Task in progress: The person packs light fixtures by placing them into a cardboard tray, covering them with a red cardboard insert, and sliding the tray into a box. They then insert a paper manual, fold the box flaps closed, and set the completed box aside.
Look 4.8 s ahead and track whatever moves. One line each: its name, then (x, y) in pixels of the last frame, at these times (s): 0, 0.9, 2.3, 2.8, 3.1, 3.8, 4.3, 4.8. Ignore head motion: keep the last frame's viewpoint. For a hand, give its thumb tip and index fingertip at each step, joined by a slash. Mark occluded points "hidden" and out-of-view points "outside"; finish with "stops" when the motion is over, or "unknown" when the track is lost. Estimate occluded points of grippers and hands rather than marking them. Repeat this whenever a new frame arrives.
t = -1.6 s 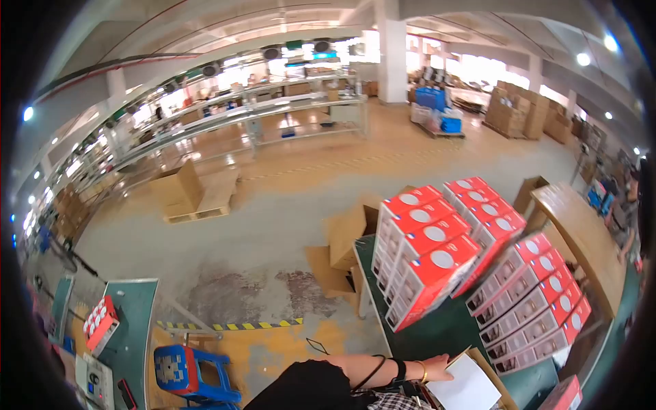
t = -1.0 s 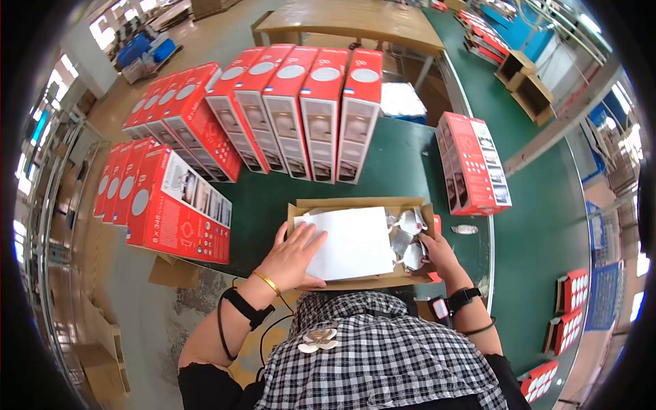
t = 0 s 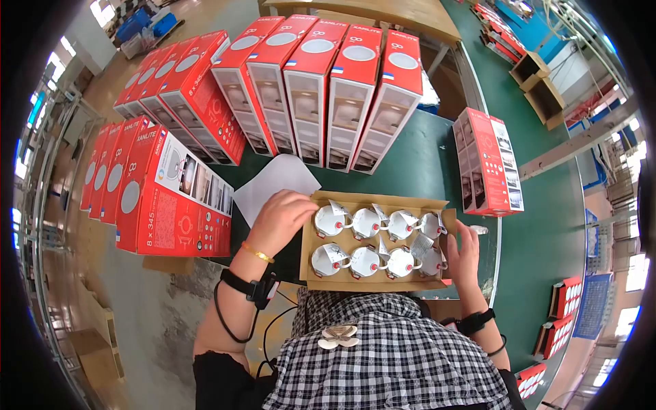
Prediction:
red and brown cardboard tray of eight lights: (377, 242) (383, 240) (392, 241) (378, 242) (384, 243) (385, 241) (386, 240) (396, 241)
left hand: (310, 213)/(311, 207) (357, 212)/(359, 208) (361, 215)/(362, 210) (315, 253)/(316, 251) (354, 246)/(355, 243) (361, 255)/(358, 254) (361, 255)/(361, 251) (403, 215)/(403, 213)
right hand: (447, 238)/(451, 223) (378, 236)/(378, 218) (382, 234)/(383, 221) (350, 272)/(344, 263) (383, 268)/(381, 254) (379, 276)/(378, 253) (378, 275)/(378, 253) (412, 234)/(411, 221)

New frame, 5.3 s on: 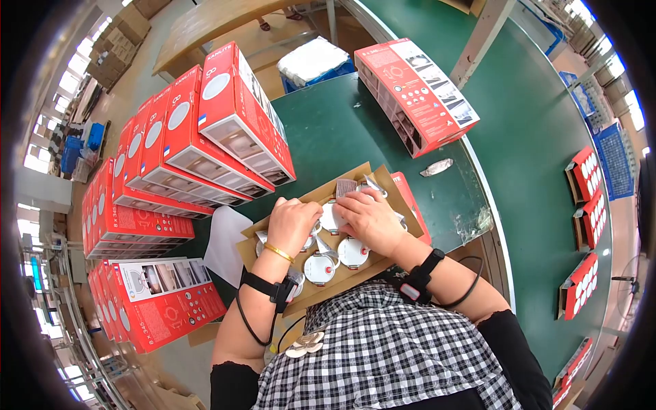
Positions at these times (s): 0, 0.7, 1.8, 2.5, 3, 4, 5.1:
left hand: (321, 216)/(317, 215) (339, 253)/(339, 250) (340, 252)/(339, 248) (340, 250)/(339, 246) (374, 231)/(374, 228) (353, 192)/(351, 190) (354, 193)/(352, 190)
right hand: (346, 229)/(338, 210) (371, 259)/(364, 244) (369, 256)/(365, 247) (393, 242)/(385, 229) (402, 237)/(399, 225) (374, 200)/(370, 193) (374, 204)/(369, 193)

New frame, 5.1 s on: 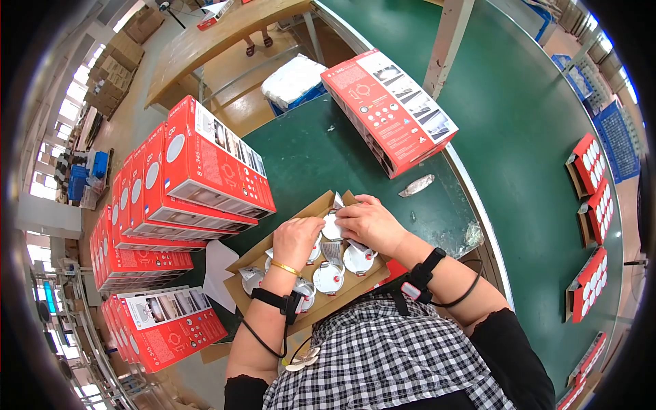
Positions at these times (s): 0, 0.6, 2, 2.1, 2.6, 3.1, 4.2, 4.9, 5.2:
red and brown cardboard tray of eight lights: (310, 260) (309, 259) (303, 269) (303, 269) (303, 269) (303, 268) (308, 267) (284, 256) (303, 256)
left hand: (323, 226)/(320, 224) (321, 229)/(319, 227) (227, 310)/(222, 299) (238, 317)/(229, 303) (237, 315)/(232, 305) (286, 252)/(285, 250) (280, 331)/(247, 299) (228, 328)/(225, 306) (224, 279)/(226, 280)
right hand: (344, 235)/(339, 225) (346, 234)/(340, 226) (393, 226)/(382, 215) (394, 227)/(383, 215) (389, 223)/(378, 211) (315, 262)/(305, 253) (381, 238)/(357, 209) (357, 240)/(344, 201) (369, 233)/(365, 219)

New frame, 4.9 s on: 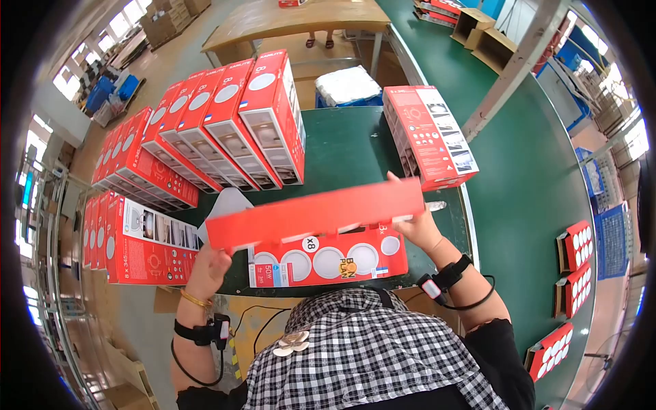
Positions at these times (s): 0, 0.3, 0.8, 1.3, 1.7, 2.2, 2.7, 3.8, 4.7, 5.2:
red and brown cardboard tray of eight lights: (316, 213) (332, 219) (408, 245) (491, 248) (481, 257) (465, 263) (451, 281) (433, 298) stops
red Xanlite box with window: (328, 256) (328, 256) (306, 272) (349, 259) (355, 281) (359, 277) (347, 290) (385, 303) (389, 307) (402, 308)
left hand: (234, 260)/(235, 242) (257, 209)/(251, 214) (305, 212)/(311, 218) (403, 277)/(409, 245) (383, 299)/(385, 271) (359, 320)/(374, 300) (366, 306)/(367, 289) (376, 330)/(373, 315) (385, 328)/(383, 312) (390, 323)/(386, 309)
right hand: (386, 218)/(388, 183) (399, 214)/(395, 206) (463, 287)/(451, 276) (525, 294)/(514, 282) (520, 291)/(509, 283) (509, 290)/(496, 283) (498, 301)/(487, 294) (483, 299)/(472, 294) stops

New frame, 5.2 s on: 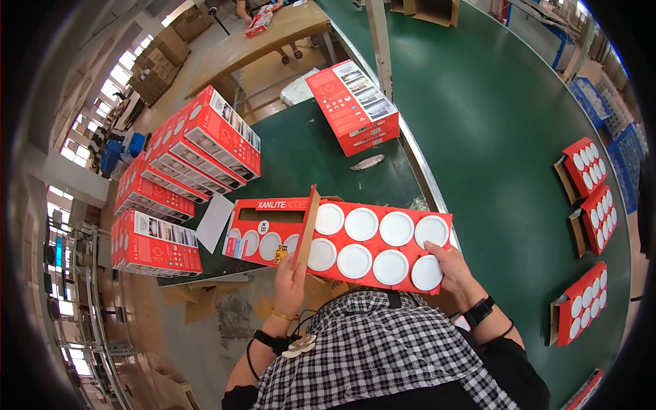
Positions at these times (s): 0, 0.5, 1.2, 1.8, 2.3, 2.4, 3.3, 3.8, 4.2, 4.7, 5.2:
red and brown cardboard tray of eight lights: (375, 245) (382, 245) (408, 253) (393, 253) (392, 252) (392, 251) (383, 250) (398, 249) (402, 242) (399, 243) (395, 244)
red Xanlite box with window: (269, 232) (279, 230) (328, 245) (309, 251) (305, 251) (304, 250) (316, 240) (323, 228) (326, 223) (324, 221) (326, 213)
left hand: (305, 266)/(304, 255) (312, 263)/(311, 251) (371, 226)/(378, 207) (351, 215)/(349, 212) (347, 217)/(346, 211) (348, 216)/(346, 211) (374, 201)/(368, 204) (262, 214)/(264, 223) (263, 211)/(266, 213) (264, 209)/(266, 210) (374, 266)/(368, 228)
right hand: (426, 243)/(421, 238) (432, 245)/(428, 240) (449, 251)/(448, 246) (450, 251)/(448, 249) (447, 251)/(446, 249) (447, 249)/(445, 247) (438, 252)/(436, 249) (438, 251)/(438, 248) (443, 242)/(442, 241) (439, 246)/(438, 243) (435, 249)/(434, 245)

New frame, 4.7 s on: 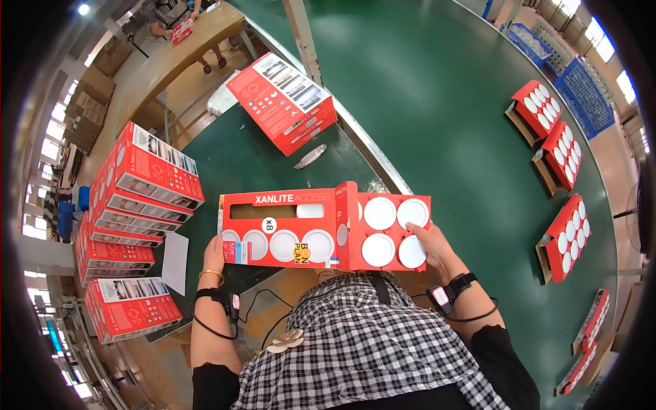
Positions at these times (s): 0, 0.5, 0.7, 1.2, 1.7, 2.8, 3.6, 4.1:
red and brown cardboard tray of eight lights: (365, 233) (361, 235) (356, 234) (358, 233) (352, 234) stops
left hand: (218, 235)/(220, 235) (347, 266)/(329, 229) (323, 257)/(313, 245) (316, 255)/(315, 247) (316, 257)/(317, 249) (326, 263)/(326, 252) (326, 266)/(327, 261) (328, 264)/(329, 257)
right hand: (407, 225)/(405, 221) (404, 229)/(401, 225) (403, 231)/(400, 225) (385, 229)/(381, 209) (347, 227)/(339, 211) (392, 257)/(392, 243) (363, 218)/(356, 206) (362, 251)/(351, 241)

